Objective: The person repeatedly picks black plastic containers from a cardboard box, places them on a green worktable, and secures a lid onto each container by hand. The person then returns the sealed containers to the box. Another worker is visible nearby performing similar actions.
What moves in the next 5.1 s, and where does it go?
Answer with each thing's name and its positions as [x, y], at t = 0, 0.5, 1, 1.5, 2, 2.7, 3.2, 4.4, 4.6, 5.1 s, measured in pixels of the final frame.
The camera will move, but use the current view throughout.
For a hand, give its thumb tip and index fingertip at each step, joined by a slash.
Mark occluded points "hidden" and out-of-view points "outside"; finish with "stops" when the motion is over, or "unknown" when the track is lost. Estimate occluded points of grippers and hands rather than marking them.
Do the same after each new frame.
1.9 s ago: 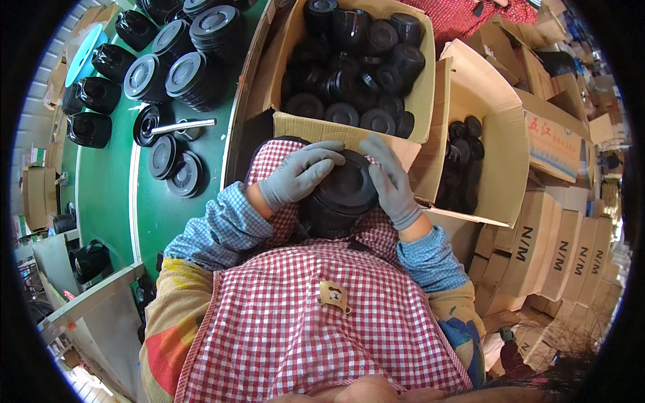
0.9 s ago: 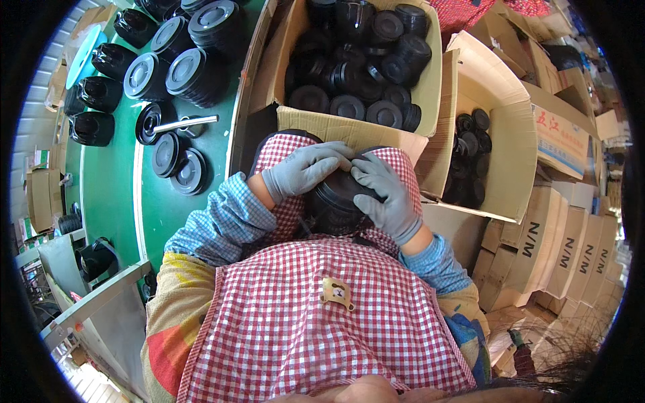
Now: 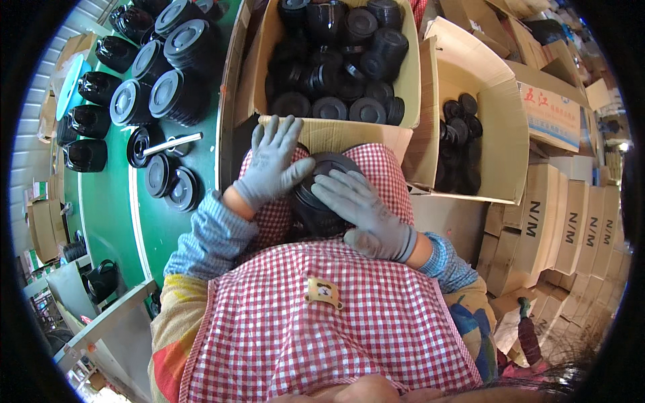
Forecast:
black thermos jug: [321, 220] [327, 221] [308, 219] [324, 220] [300, 221] [317, 210] [309, 214] [291, 196] [213, 192] [100, 144]
round black screw lid: [328, 181] [336, 186] [333, 187] [331, 188] [330, 188] [329, 187] [321, 189] [343, 219] [262, 215] hidden
left hand: [313, 165]/[298, 120] [319, 178]/[314, 133] [345, 148]/[344, 141] [368, 161]/[364, 154] [361, 167]/[357, 168] [352, 169]/[366, 163] [346, 176]/[352, 172] [226, 214]/[251, 221] [164, 240]/[176, 217] [97, 164]/[94, 163]
right hand: [333, 233]/[321, 191] [347, 200]/[342, 160] [310, 234]/[279, 178] [345, 210]/[319, 180] [303, 235]/[271, 202] [334, 219]/[303, 191] [335, 222]/[304, 186] [329, 213]/[303, 152] [286, 196]/[266, 145] [319, 161]/[313, 145]

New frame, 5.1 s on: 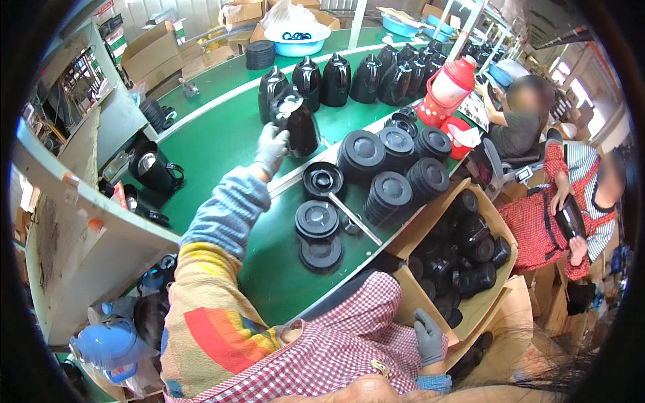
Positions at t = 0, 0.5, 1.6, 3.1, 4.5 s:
black thermos jug: [296, 123] [312, 107] [322, 103] stops
black thermos jug: [153, 167] [153, 167] [413, 261] [407, 343] [407, 343]
round black screw lid: hidden hidden hidden [431, 317] [454, 290]
small stack of black lids: hidden hidden hidden [434, 314] [394, 179]
left hand: [281, 131]/[277, 124] [302, 116]/[288, 108] [375, 275]/[383, 263] [411, 290]/[422, 287] [385, 165]/[375, 151]
right hand: [415, 324]/[418, 311] [420, 330]/[423, 320] [440, 346]/[448, 331] [433, 315]/[441, 302] [472, 291]/[461, 281]

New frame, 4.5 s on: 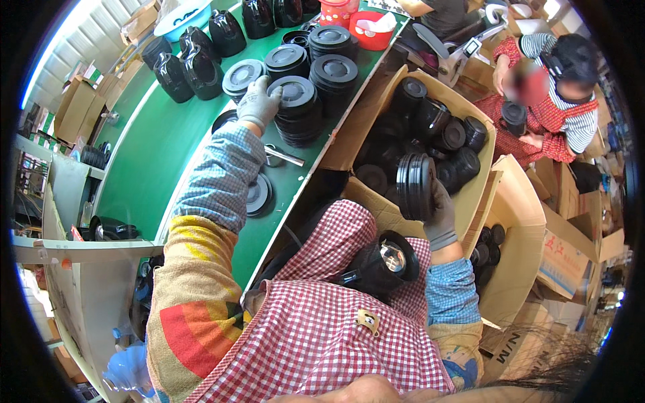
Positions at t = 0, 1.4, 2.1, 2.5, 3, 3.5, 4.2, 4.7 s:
black thermos jug: [383, 266] [373, 272] [382, 277] [377, 277] [379, 281] [383, 292] [381, 287] [380, 286]
round black screw lid: [415, 187] [397, 252] [409, 260] [404, 261] [401, 264] [405, 273] [401, 264] [399, 265]
left hand: [277, 86]/[265, 78] [375, 208]/[387, 197] [401, 234]/[406, 241] [395, 242]/[398, 249] [394, 248]/[396, 253] [387, 265]/[393, 261] [387, 244]/[401, 237] [400, 243]/[407, 235]
right hand: [437, 183]/[423, 175] [409, 241]/[410, 230] [415, 275]/[410, 254] [408, 283]/[404, 259] [407, 278]/[400, 260] [409, 266]/[408, 244] [406, 282]/[411, 245] [386, 289]/[391, 241]

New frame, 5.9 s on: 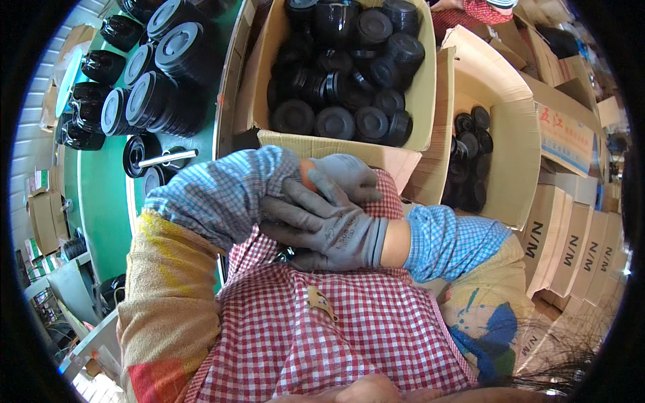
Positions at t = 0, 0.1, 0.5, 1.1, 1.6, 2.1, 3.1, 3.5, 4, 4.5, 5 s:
black thermos jug: [292, 252] [298, 253] [288, 255] [319, 247] [319, 247] [319, 247] [319, 247] [319, 247] [327, 231] [120, 213] [85, 164]
round black screw lid: hidden hidden hidden [326, 220] [322, 223] [324, 217] [306, 208] [314, 202] [333, 200] hidden hidden
metal T-handle wrench: [169, 158] [169, 158] [169, 158] [182, 157] [321, 194] [332, 197] [321, 202] [338, 194] [391, 116] [225, 138] [181, 158]
left hand: [361, 201]/[365, 189] [363, 199]/[375, 188] [366, 191]/[362, 181] [152, 163]/[155, 158] [292, 192]/[293, 174] [313, 185]/[327, 175] [373, 291]/[375, 265] [346, 288]/[335, 267] [275, 250]/[290, 246] [134, 251]/[130, 238] [85, 170]/[92, 171]
right hand: [304, 265]/[275, 234] [319, 261]/[292, 232] [305, 266]/[279, 233] [368, 164]/[360, 132] [358, 204]/[342, 173] [356, 226]/[343, 182] [384, 168]/[298, 147] [332, 175]/[336, 181] [407, 127]/[397, 134] [244, 137]/[245, 127] [227, 149]/[220, 135]

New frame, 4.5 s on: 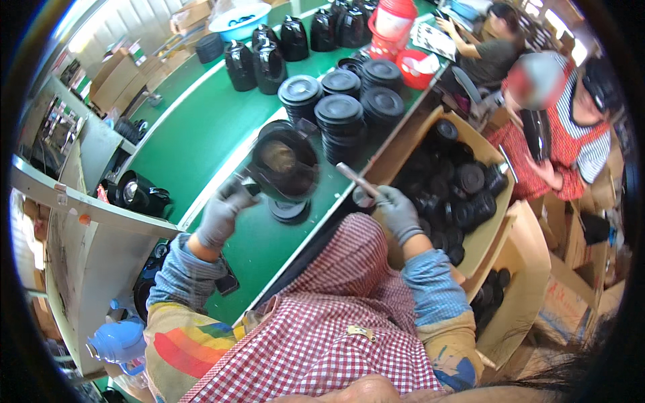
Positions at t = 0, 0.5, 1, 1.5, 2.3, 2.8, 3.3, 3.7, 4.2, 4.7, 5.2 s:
black thermos jug: [284, 163] [220, 90] [227, 83] stops
black thermos jug: [139, 193] [139, 193] [139, 193] [157, 171] [378, 295] [380, 297] [380, 297] [380, 297] [373, 302] [377, 305] [383, 307]
round black screw lid: hidden hidden hidden hidden hidden [432, 203] [466, 219] [433, 277] [423, 284] [421, 288] [429, 284]
metal T-handle wrench: [364, 187] [325, 172] stops
left hand: [250, 197]/[253, 184] [214, 93]/[215, 100] [185, 148]/[158, 139] [161, 172]/[151, 170] [358, 298]/[366, 293] [387, 225]/[395, 218] [403, 219]/[413, 207] [421, 251]/[427, 265] [415, 270]/[419, 277] [412, 275]/[416, 278] [412, 294]/[433, 255]
right hand: [378, 197]/[379, 191] [366, 196]/[367, 183] [422, 235]/[420, 229] [437, 261]/[433, 253] [404, 287]/[412, 266] [424, 204]/[439, 208] [461, 239]/[458, 227] [434, 304]/[431, 276] [429, 293]/[419, 284] [425, 292]/[415, 287] [424, 288]/[428, 265]

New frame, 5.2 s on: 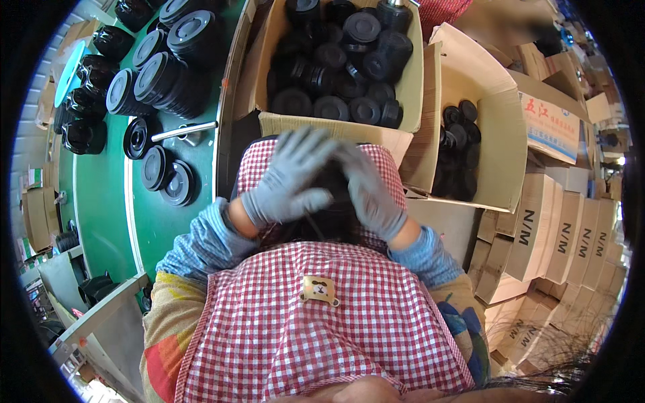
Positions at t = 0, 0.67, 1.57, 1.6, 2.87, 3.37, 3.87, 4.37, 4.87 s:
black thermos jug: [328, 222] [333, 225] [307, 217] [310, 218] [315, 219] [324, 214] stops
round black screw lid: [334, 183] [339, 186] [321, 183] [326, 182] [330, 190] [328, 181] [328, 181] [334, 188] [336, 186]
metal T-handle wrench: [185, 132] [185, 132] [185, 132] [185, 132] [185, 132] [182, 135] [247, 120] [339, 160] [341, 168]
left hand: [330, 202]/[331, 139] [325, 184]/[319, 132] [344, 148]/[348, 144] [343, 147]/[348, 144] [344, 187]/[359, 174] [209, 130]/[210, 112] [216, 139]/[219, 123] [326, 168]/[317, 156] [331, 161]/[323, 160]
right hand: [344, 185]/[335, 152] [335, 212]/[329, 168] [323, 228]/[298, 168] [336, 223]/[310, 161] [337, 210]/[310, 180] [368, 155]/[366, 122] [319, 147]/[309, 97] [365, 163]/[354, 145] [357, 173]/[334, 126]

